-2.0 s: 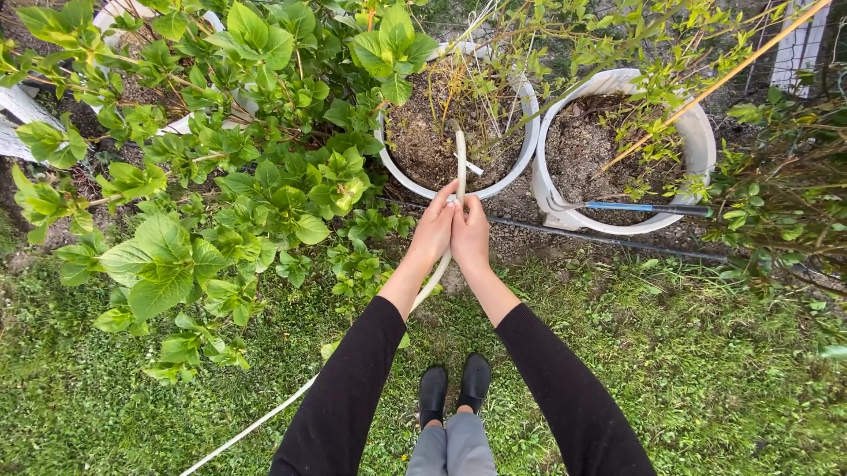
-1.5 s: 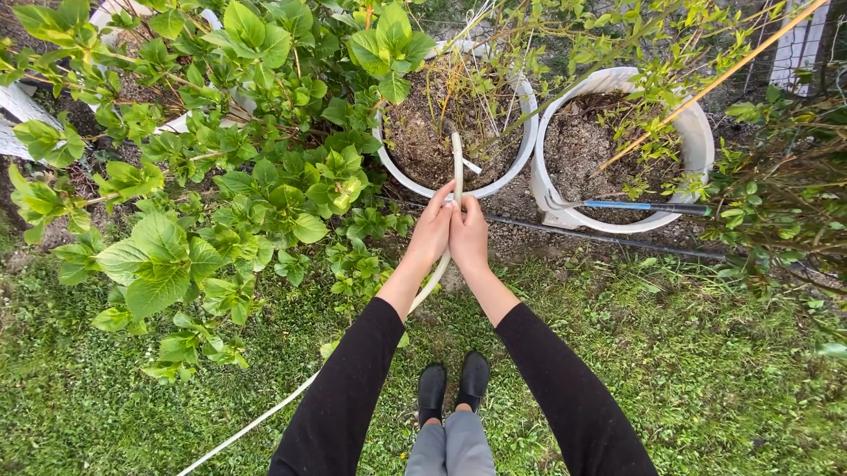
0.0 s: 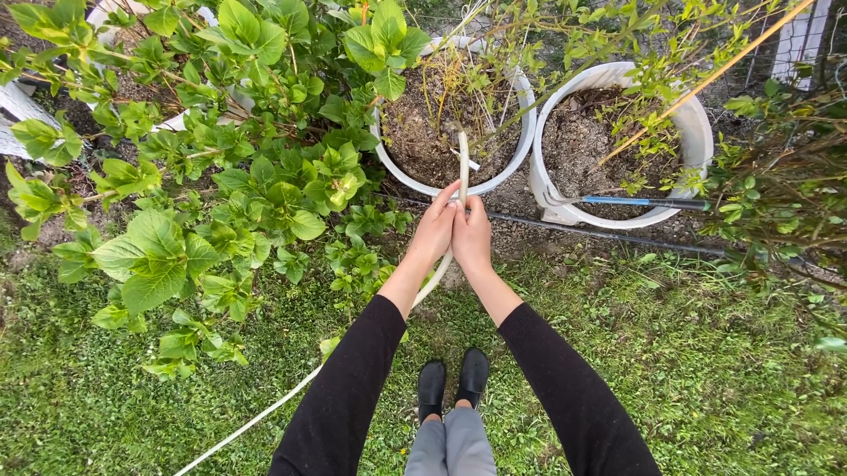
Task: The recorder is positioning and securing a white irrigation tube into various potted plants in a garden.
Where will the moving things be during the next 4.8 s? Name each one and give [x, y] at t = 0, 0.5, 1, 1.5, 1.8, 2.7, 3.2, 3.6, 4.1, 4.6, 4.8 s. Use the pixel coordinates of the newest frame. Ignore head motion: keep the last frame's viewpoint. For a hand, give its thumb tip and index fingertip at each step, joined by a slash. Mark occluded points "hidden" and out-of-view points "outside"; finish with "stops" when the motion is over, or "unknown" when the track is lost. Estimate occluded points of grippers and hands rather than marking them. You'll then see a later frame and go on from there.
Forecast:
left hand: [454, 202]/[462, 182] [455, 201]/[462, 182] [453, 202]/[462, 182] [454, 201]/[462, 181] [454, 200]/[461, 180] [450, 200]/[459, 180] [451, 201]/[454, 180] [449, 209]/[462, 210] [453, 212]/[461, 202] [458, 220]/[465, 208] [459, 221]/[465, 209]
right hand: [458, 203]/[457, 206] [458, 202]/[456, 205] [459, 202]/[456, 205] [458, 202]/[456, 203] [458, 201]/[456, 204] [455, 201]/[453, 205] [454, 200]/[453, 199] [462, 197]/[462, 194] [454, 198]/[456, 193] [459, 206]/[476, 179] [460, 206]/[474, 179]

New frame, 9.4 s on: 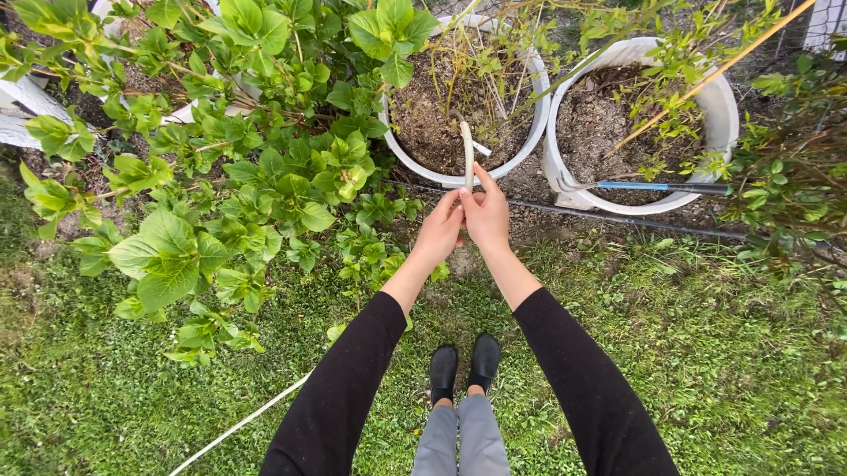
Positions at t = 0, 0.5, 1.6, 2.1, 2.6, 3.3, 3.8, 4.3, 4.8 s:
white irrigation hose: [468, 181] [456, 181] [471, 197] [498, 202] [524, 200] [588, 193] [627, 204] [677, 214] [718, 219]
left hand: [463, 205]/[468, 193] [451, 207]/[456, 195] [465, 221]/[467, 208] [489, 226]/[495, 215] [512, 224]/[519, 211] [568, 218]/[577, 203] [600, 227]/[613, 217] [645, 237]/[660, 224] [690, 243]/[704, 230]
right hand: [462, 190]/[475, 163] [449, 193]/[461, 165] [464, 207]/[476, 183] [491, 212]/[504, 188] [517, 210]/[532, 186] [577, 204]/[599, 180] [615, 212]/[641, 193] [660, 222]/[693, 205] [704, 227]/[737, 208]

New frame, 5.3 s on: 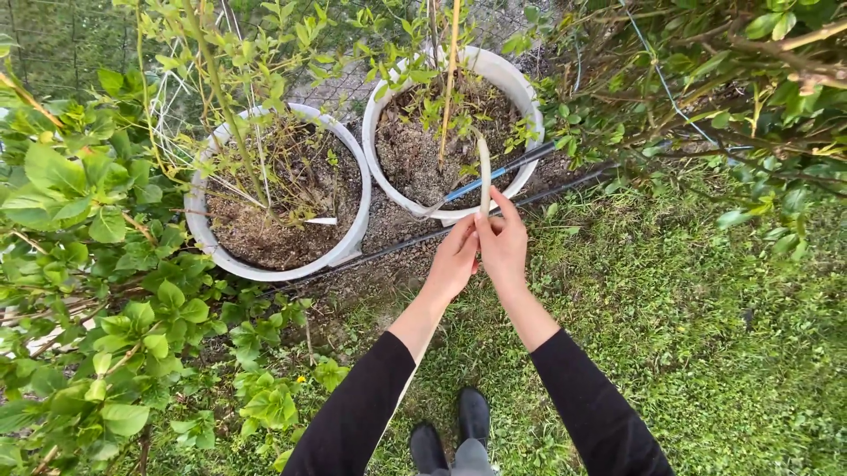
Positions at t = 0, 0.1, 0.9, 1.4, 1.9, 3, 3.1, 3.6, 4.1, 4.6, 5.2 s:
white irrigation hose: [484, 201] [485, 201] [474, 208] [463, 215] [447, 212] [501, 177] [506, 171] [508, 168] [515, 144] stops
left hand: [477, 231]/[485, 216] [478, 231]/[486, 216] [467, 238]/[475, 224] [454, 246]/[464, 232] [441, 243]/[449, 227] [505, 208]/[502, 192] [510, 202]/[506, 187] [511, 196]/[508, 182] [518, 172]/[517, 159] [518, 175]/[518, 163] [511, 178]/[508, 164]
right hand: [477, 216]/[491, 189] [476, 216]/[491, 188] [467, 223]/[481, 193] [452, 230]/[469, 201] [440, 228]/[453, 196] [500, 191]/[499, 161] [505, 185]/[505, 156] [507, 179]/[506, 153] [513, 153]/[513, 131] stops

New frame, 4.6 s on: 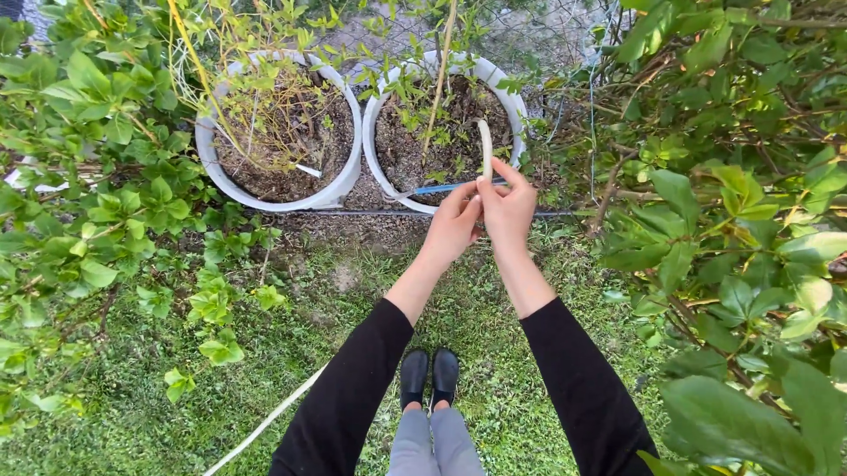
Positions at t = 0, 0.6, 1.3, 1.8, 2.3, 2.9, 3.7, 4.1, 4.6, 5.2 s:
white irrigation hose: [487, 172] [481, 170] [486, 170] [485, 169] [486, 168] [481, 156] stops
left hand: [480, 198]/[487, 188] [472, 199]/[477, 185] [475, 199]/[480, 187] [474, 195]/[476, 186] [474, 197]/[473, 197] [471, 181]/[467, 196] stops
right hand: [482, 180]/[493, 161] [475, 179]/[486, 157] [480, 181]/[492, 160] [478, 175]/[491, 156] [479, 173]/[493, 153] [475, 158]/[486, 142] stops

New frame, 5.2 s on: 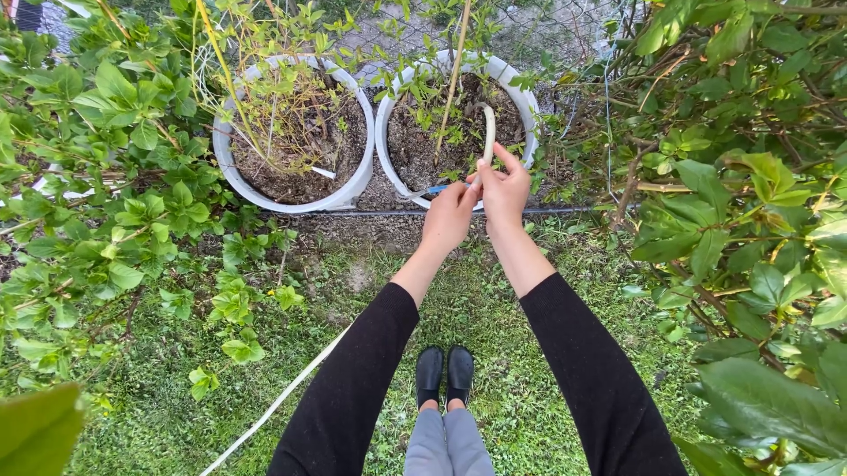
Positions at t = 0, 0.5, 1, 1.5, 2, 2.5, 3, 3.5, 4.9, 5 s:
white irrigation hose: [487, 157] [491, 160] [494, 168] [491, 181] [486, 184] [484, 189] [489, 192] [496, 191] [487, 191] [487, 191]
left hand: [476, 185]/[471, 199] [481, 191]/[480, 209] [481, 203]/[485, 217] [483, 213]/[488, 228] [483, 213]/[489, 230] [478, 214]/[480, 231] stops
right hand: [481, 161]/[493, 143] [487, 167]/[497, 146] [492, 175]/[500, 157] [490, 186]/[497, 168] [485, 189]/[488, 172] [484, 191]/[487, 177] [488, 198]/[491, 186] [492, 196]/[500, 186] [485, 195]/[490, 180] [485, 195]/[490, 180]

